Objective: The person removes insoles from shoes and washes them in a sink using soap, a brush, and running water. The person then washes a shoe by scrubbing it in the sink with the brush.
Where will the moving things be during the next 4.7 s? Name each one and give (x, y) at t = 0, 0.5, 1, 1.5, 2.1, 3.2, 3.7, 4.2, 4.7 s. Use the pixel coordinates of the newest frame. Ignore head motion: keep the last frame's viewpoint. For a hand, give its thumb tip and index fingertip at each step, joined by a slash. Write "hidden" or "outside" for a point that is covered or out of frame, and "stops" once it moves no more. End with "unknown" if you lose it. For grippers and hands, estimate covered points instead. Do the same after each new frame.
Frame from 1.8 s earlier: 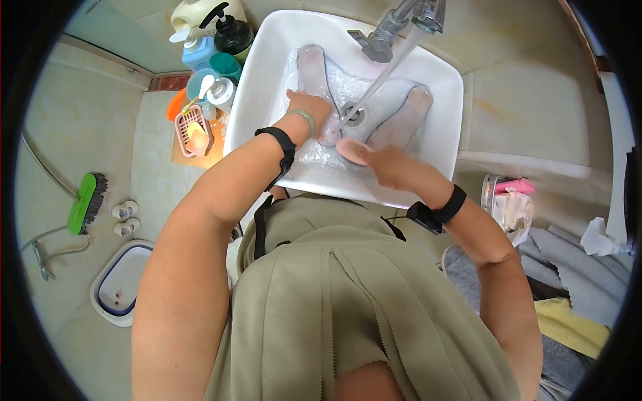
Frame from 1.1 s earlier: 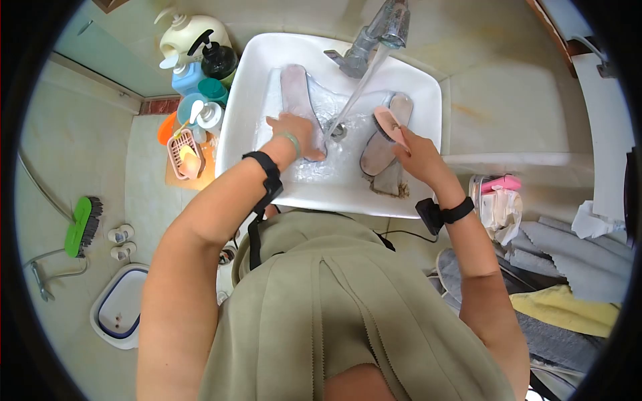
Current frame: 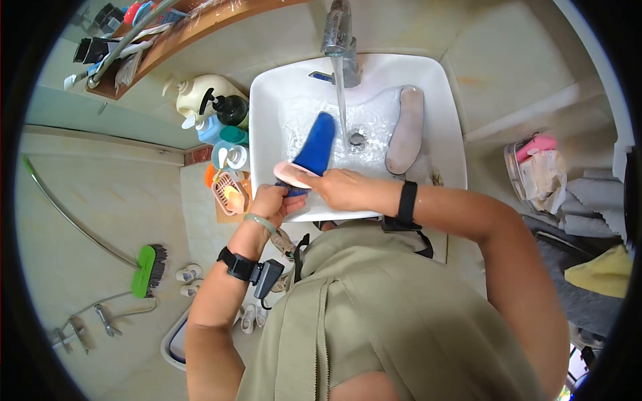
pink scrub brush: (299, 176) (358, 112) (383, 138) (358, 137) (309, 105) (356, 122) (341, 165) stops
gray and blue insole: (314, 152) (306, 166) (319, 153) (319, 135) (301, 142) stops
gray and blue insole: (406, 130) (406, 130) (406, 130) (385, 156) (335, 157) (323, 146) stops
left hand: (286, 185)/(295, 182) (277, 177)/(281, 169) (337, 193)/(337, 184) (351, 181)/(343, 169) (310, 172)/(305, 172) (236, 201)/(234, 203) (233, 200)/(218, 200) (238, 201)/(223, 203) (240, 199)/(226, 204)
right hand: (326, 188)/(300, 173) (371, 130)/(368, 119) (403, 150)/(400, 140) (381, 141)/(381, 136) (341, 102)/(323, 87) (379, 147)/(370, 131) (353, 182)/(351, 162) (353, 188)/(354, 167) (350, 186)/(351, 167)

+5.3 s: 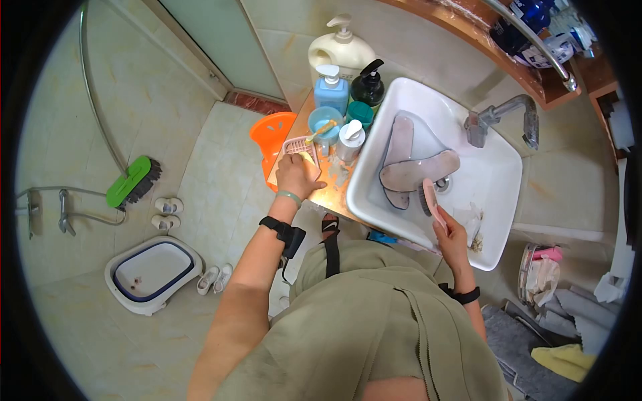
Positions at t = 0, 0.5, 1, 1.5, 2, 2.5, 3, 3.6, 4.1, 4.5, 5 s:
pink scrub brush: (432, 203) (430, 203) (366, 194) (307, 169) (307, 172) (307, 166) (321, 193) (465, 210) (477, 204) (455, 185) (451, 164)
gray and blue insole: (419, 170) (419, 170) (419, 170) (419, 170) (419, 170) (419, 170) (419, 170) (423, 172) (424, 176) (441, 155) (447, 147)
left hand: (321, 180)/(298, 157) (319, 178)/(299, 157) (312, 185)/(279, 150) (313, 183)/(280, 145) (306, 177)/(281, 146) (311, 180)/(279, 146) (305, 180)/(281, 144) (409, 173)/(404, 161) (419, 180)/(415, 178) (435, 157)/(452, 153) (436, 141)/(457, 147)
right hand: (436, 220)/(439, 204) (435, 220)/(438, 205) (387, 218)/(380, 194) (316, 191)/(312, 168) (321, 203)/(314, 173) (321, 192)/(314, 164) (338, 208)/(329, 188) (480, 229)/(468, 211) (488, 226)/(478, 205) (460, 215)/(463, 187) (447, 198)/(455, 172)

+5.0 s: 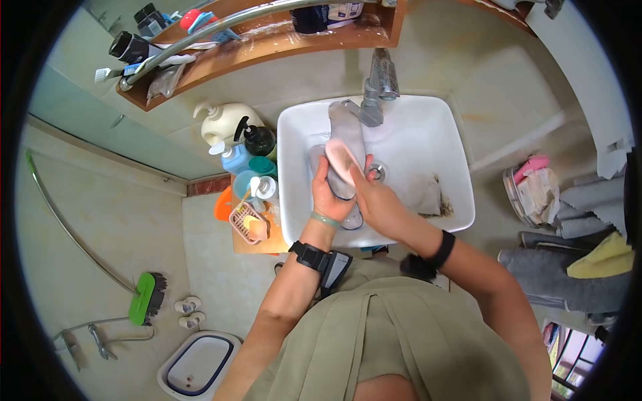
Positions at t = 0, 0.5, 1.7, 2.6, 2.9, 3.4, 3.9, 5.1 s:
pink scrub brush: (345, 163) (337, 198) (342, 149) (329, 194) (330, 192) (329, 196) (332, 157) (340, 183)
gray and blue insole: (345, 146) (337, 151) (339, 153) (328, 156) (330, 149) (327, 156) (326, 149) (343, 189)
left hand: (321, 152)/(349, 142) (314, 155)/(341, 144) (319, 162)/(344, 148) (306, 153)/(333, 137) (310, 154)/(331, 138) (312, 158)/(329, 141) (315, 161)/(334, 146) (315, 151)/(340, 148)
right hand: (360, 196)/(354, 167) (357, 228)/(346, 200) (362, 186)/(351, 152) (356, 233)/(341, 198) (352, 228)/(339, 197) (356, 218)/(342, 184) (341, 190)/(341, 154) (364, 218)/(351, 187)

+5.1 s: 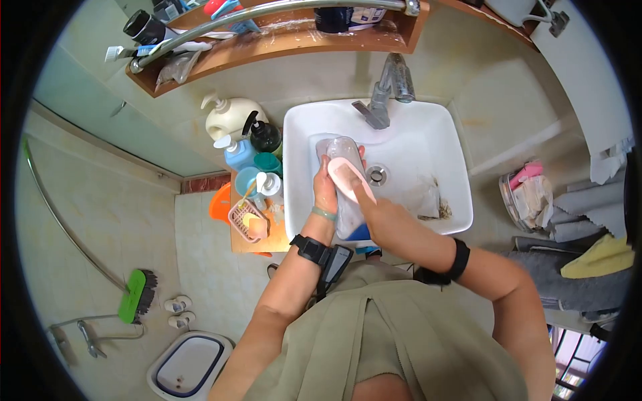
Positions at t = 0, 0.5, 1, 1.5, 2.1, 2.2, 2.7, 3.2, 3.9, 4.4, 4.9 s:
pink scrub brush: (349, 180) (352, 146) (357, 155) (351, 165) (353, 134) (359, 134) (332, 169) (334, 192) (374, 137) (363, 143) (355, 166)
gray and blue insole: (348, 188) (363, 204) (364, 207) (360, 203) (356, 210) (357, 205) (360, 170) (346, 177) (356, 186) (367, 209) (357, 202)
left hand: (325, 148)/(348, 148) (333, 151)/(356, 148) (332, 152)/(349, 147) (329, 156)/(346, 153) (354, 157)/(369, 167) (362, 159)/(369, 169) (318, 149)/(361, 148) (324, 151)/(368, 142) (364, 168)/(354, 148) (341, 157)/(354, 151) (321, 151)/(348, 146)
right hand: (372, 216)/(360, 185) (375, 177)/(365, 147) (377, 188)/(368, 155) (373, 199)/(364, 169) (370, 159)/(363, 126) (381, 162)/(371, 131) (372, 204)/(357, 175) (372, 220)/(353, 195) (380, 163)/(382, 133) (368, 174)/(366, 149) (375, 197)/(362, 170)

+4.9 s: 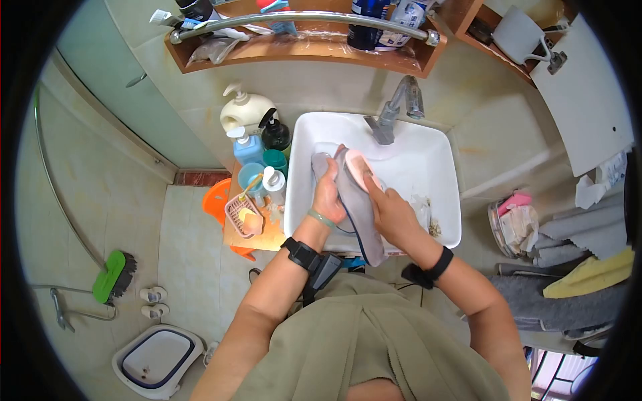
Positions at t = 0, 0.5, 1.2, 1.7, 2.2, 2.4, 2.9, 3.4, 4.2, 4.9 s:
pink scrub brush: (361, 172) (357, 167) (359, 175) (358, 161) (362, 170) (358, 169) (358, 158) (358, 163) (359, 155) (354, 160)
gray and blue insole: (358, 207) (373, 206) (391, 201) (398, 211) (393, 199) (391, 192) (395, 193) (400, 190) (397, 189) (392, 180)
left hand: (332, 154)/(357, 154) (334, 160)/(360, 161) (331, 156)/(356, 158) (333, 153)/(361, 155) (330, 150)/(356, 155) (324, 142)/(353, 145) (335, 153)/(359, 158) (332, 150)/(358, 156) (337, 149)/(364, 156) (329, 144)/(356, 146)
right hand: (376, 203)/(368, 177) (373, 196)/(366, 167) (378, 203)/(369, 170) (376, 192)/(370, 157) (379, 199)/(371, 167) (379, 202)/(370, 170) (375, 191)/(370, 156) (375, 192)/(368, 160) (375, 189)/(370, 154) (375, 194)/(365, 157)

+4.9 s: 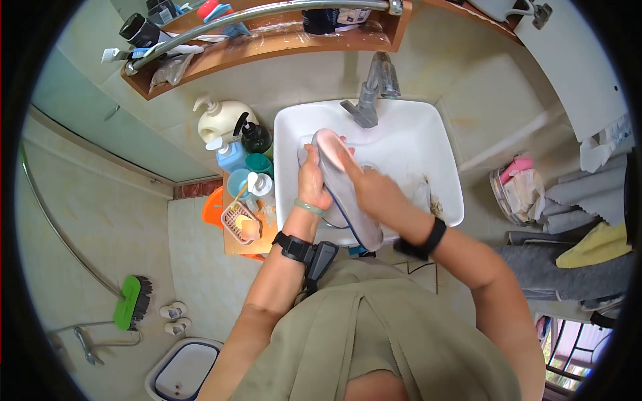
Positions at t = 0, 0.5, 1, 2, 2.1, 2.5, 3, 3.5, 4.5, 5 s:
pink scrub brush: (335, 152) (351, 119) (420, 122) (365, 178) (381, 165) (368, 179) (373, 155) (342, 185) (332, 171) (331, 188)
gray and blue insole: (303, 155) (303, 155) (303, 155) (303, 155) (303, 155) (303, 155) (333, 177) (340, 172) (336, 151) (324, 149)
gray and blue insole: (346, 193) (348, 202) (381, 180) (392, 146) (390, 149) (396, 148) (398, 163) stops
left hand: (306, 140)/(336, 136) (341, 141)/(365, 153) (355, 204)/(360, 194) (343, 186)/(338, 188) (343, 186)/(338, 187) (343, 188)/(339, 190) (319, 185)/(308, 170) (327, 217)/(310, 173) (314, 158)/(325, 159) (298, 153)/(323, 144)
right hand: (363, 184)/(346, 148) (359, 147)/(358, 117) (422, 141)/(425, 118) (379, 187)/(372, 168) (394, 179)/(386, 161) (376, 194)/(366, 173) (390, 170)/(385, 153) (362, 191)/(348, 180) (338, 182)/(329, 171) (351, 206)/(332, 175)

